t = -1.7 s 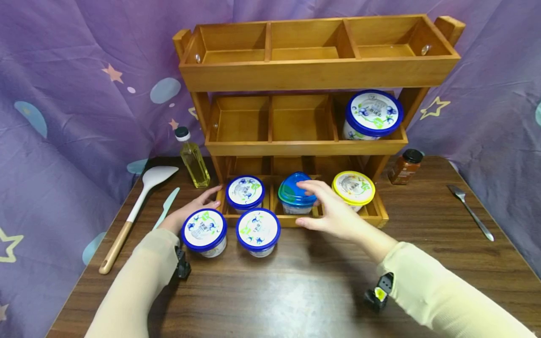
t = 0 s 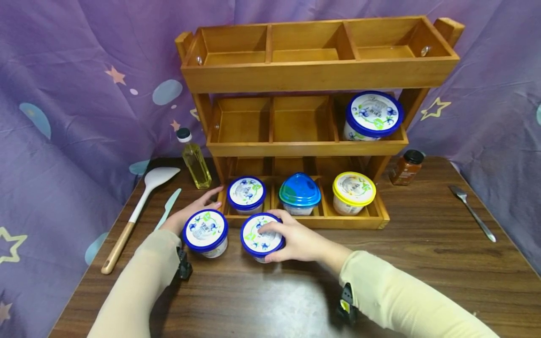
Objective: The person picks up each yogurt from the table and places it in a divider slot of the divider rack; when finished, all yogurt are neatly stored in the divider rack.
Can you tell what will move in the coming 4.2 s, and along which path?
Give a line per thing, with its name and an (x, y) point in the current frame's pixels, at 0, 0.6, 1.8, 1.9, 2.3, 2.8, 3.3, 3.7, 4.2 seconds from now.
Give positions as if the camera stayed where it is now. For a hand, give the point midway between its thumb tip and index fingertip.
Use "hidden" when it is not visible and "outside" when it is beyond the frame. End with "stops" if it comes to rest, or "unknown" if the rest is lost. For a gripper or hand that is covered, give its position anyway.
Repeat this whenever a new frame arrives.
blue-lidded yogurt cup: (263, 237) (263, 221) (287, 151) (290, 142) (295, 123) (294, 121) stops
right hand: (271, 244) (273, 231) (298, 162) (300, 156) (303, 140) (302, 137) (300, 138) (301, 137) (297, 131)

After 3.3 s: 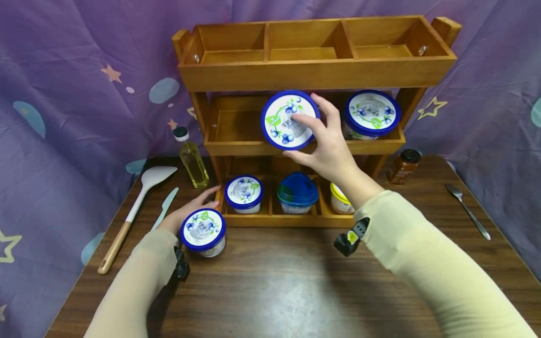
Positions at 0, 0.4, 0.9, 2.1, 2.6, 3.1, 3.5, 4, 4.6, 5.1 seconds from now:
blue-lidded yogurt cup: (291, 121) (293, 121) (291, 117) (300, 115) stops
right hand: (298, 137) (299, 136) (295, 130) (302, 125) (307, 129) (316, 154) (289, 185) (253, 219) (226, 236) (223, 239)

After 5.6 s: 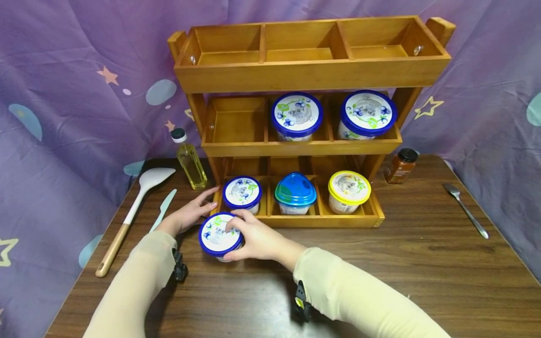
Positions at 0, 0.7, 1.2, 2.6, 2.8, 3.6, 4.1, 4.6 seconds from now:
blue-lidded yogurt cup: (221, 237) (223, 235) (222, 216) (222, 133) (225, 122) (227, 121) (229, 119) (229, 115)
right hand: (235, 241) (235, 235) (238, 217) (241, 140) (243, 131) (243, 132) (242, 127) (242, 122)

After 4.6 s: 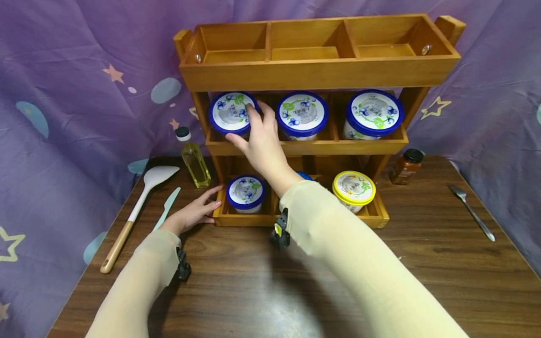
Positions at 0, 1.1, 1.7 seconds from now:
right hand: (247, 122) (251, 135) (270, 164)

